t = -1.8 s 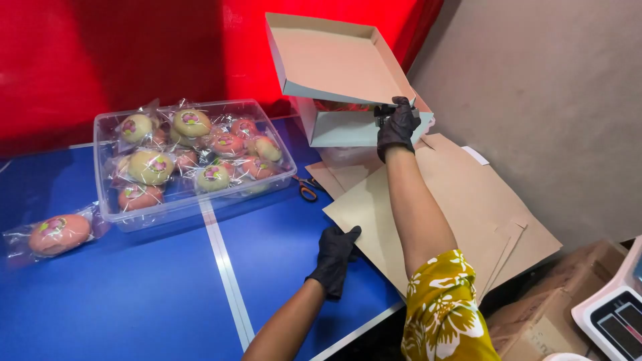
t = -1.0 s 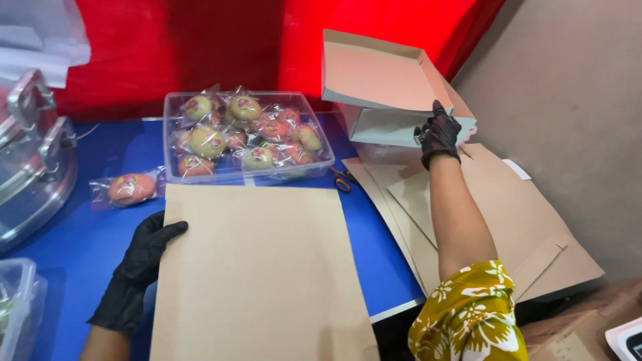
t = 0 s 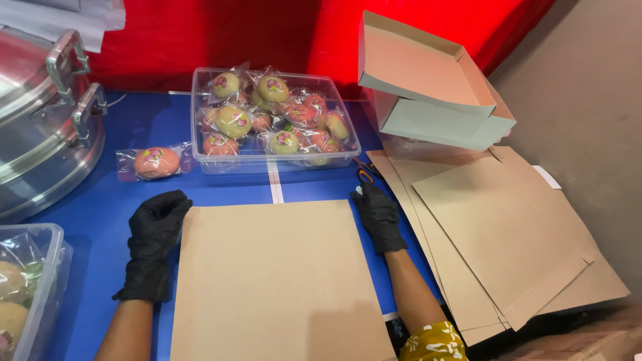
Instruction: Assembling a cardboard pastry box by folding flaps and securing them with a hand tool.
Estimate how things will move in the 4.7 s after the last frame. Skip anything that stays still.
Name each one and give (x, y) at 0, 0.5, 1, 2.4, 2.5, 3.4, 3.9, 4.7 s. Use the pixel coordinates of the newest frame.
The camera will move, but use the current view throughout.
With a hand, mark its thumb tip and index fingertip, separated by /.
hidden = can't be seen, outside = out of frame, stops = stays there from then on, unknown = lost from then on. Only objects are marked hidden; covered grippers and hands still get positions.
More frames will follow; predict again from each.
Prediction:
left hand: (190, 204)/(179, 194) (208, 217)/(209, 203) (207, 215)/(203, 202) (205, 200)/(200, 195) (213, 204)/(208, 196) (239, 209)/(230, 189) (209, 212)/(195, 176) (221, 202)/(205, 201)
right hand: (352, 191)/(361, 184) (350, 187)/(350, 176) (320, 206)/(315, 189) (322, 200)/(326, 178) (320, 197)/(329, 179) (322, 203)/(315, 188) (319, 196)/(314, 184) (316, 199)/(316, 186)

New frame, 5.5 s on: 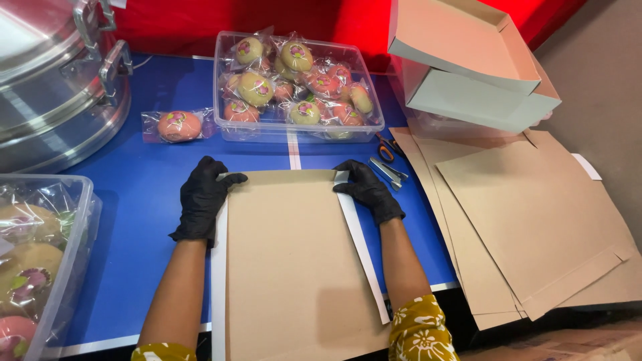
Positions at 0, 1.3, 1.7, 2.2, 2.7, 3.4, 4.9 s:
flat cardboard box blank with white-backed flaps: (292, 255) (286, 269) (289, 272) (287, 270) (285, 272) (284, 274) (299, 254)
left hand: (245, 177)/(227, 178) (220, 195)/(246, 184) (228, 210)/(245, 200) (283, 218)/(280, 190) (293, 231)/(279, 192) (288, 229)/(263, 188) (234, 195)/(239, 180)
right hand: (333, 190)/(335, 167) (342, 199)/(336, 191) (345, 209)/(336, 196) (319, 219)/(315, 190) (308, 226)/(311, 193) (291, 227)/(296, 192) (315, 204)/(307, 180)

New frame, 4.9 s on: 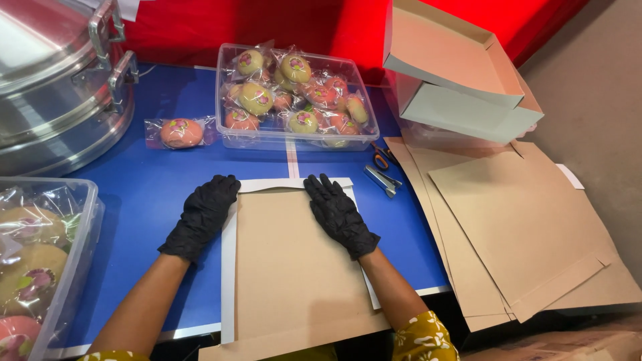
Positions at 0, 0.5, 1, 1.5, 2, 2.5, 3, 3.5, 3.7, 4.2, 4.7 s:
left hand: (232, 199)/(237, 184) (259, 210)/(247, 188) (272, 214)/(257, 187) (276, 220)/(259, 187) (300, 219)/(281, 184) (307, 223)/(296, 186) (309, 224)/(291, 184) (310, 224)/(290, 186) (310, 226)/(290, 186) (301, 226)/(297, 186) (307, 230)/(286, 194)
right hand: (312, 207)/(304, 184) (272, 213)/(269, 183) (274, 220)/(276, 185) (311, 216)/(327, 184) (303, 219)/(310, 185) (301, 225)/(305, 187) (305, 222)/(317, 183) (312, 220)/(332, 184) (310, 222)/(329, 183) (298, 221)/(301, 188) (327, 202)/(320, 177)

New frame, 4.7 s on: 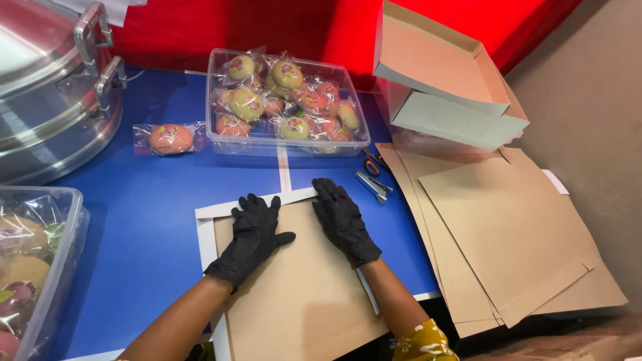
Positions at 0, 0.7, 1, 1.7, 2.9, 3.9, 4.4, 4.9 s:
flat cardboard box blank with white-backed flaps: (289, 271) (289, 260) (279, 263) (272, 262) (277, 259) (300, 271) (305, 274) (289, 283)
left hand: (298, 236)/(276, 200) (258, 219)/(248, 210) (236, 210)/(234, 184) (237, 213)/(221, 197) (258, 213)/(255, 193) (250, 242)/(254, 228) (272, 235)/(275, 224) (226, 207)/(230, 191)
right hand: (318, 208)/(310, 183) (268, 194)/(257, 178) (231, 198)/(222, 166) (249, 174)/(240, 155) (335, 195)/(332, 179) (293, 186)/(295, 185) (297, 196)/(295, 187) (234, 225)/(229, 218)

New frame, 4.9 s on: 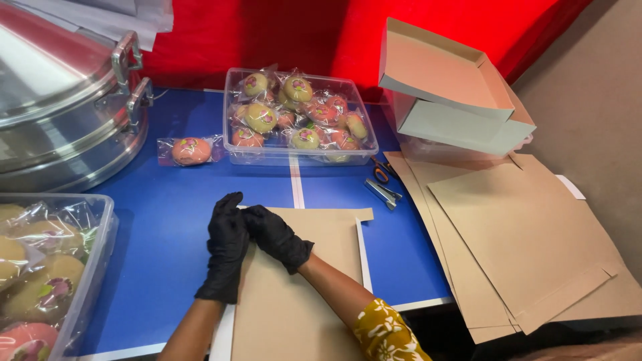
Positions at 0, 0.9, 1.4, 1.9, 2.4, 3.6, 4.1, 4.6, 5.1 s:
flat cardboard box blank with white-backed flaps: (298, 285) (296, 280) (294, 275) (290, 275) (290, 272) (283, 288) stops
left hand: (238, 211)/(242, 195) (242, 222)/(245, 191) (230, 214)/(224, 195) (231, 218)/(225, 198) (235, 213)/(230, 199) (233, 244)/(229, 223) (265, 253)/(249, 221) (289, 257)/(272, 214) (287, 257)/(274, 216)
right hand: (245, 229)/(240, 222) (342, 220)/(352, 201) (340, 211)/(337, 199) (333, 209)/(332, 201) (334, 207)/(331, 190) (346, 233)/(336, 215) (337, 234)/(326, 219) (294, 246)/(300, 213) (282, 245)/(285, 216)

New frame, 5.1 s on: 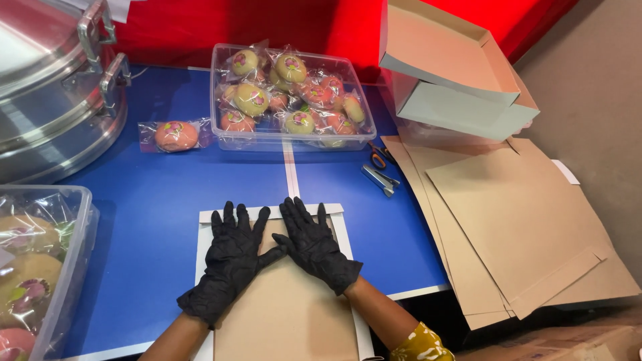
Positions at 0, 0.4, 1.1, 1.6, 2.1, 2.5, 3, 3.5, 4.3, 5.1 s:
flat cardboard box blank with white-backed flaps: (278, 283) (278, 283) (288, 243) (290, 233) (288, 235) (288, 234) (288, 235) (288, 238) (288, 232) (284, 237)
left hand: (283, 251)/(268, 209) (286, 249)/(273, 210) (288, 203)/(278, 175) (289, 194)/(265, 166) (279, 191)/(264, 169) (263, 181)/(251, 163) (214, 166)/(213, 157) (223, 190)/(229, 174) (223, 158)/(225, 157) (224, 185)/(231, 176)
right hand: (277, 238)/(279, 208) (285, 234)/(303, 199) (300, 195)/(320, 167) (300, 187)/(299, 170) (289, 185)/(290, 169) (282, 190)/(279, 170) (282, 191)/(281, 170) (281, 190)/(281, 170) (280, 183)/(273, 164) (327, 172)/(326, 167)

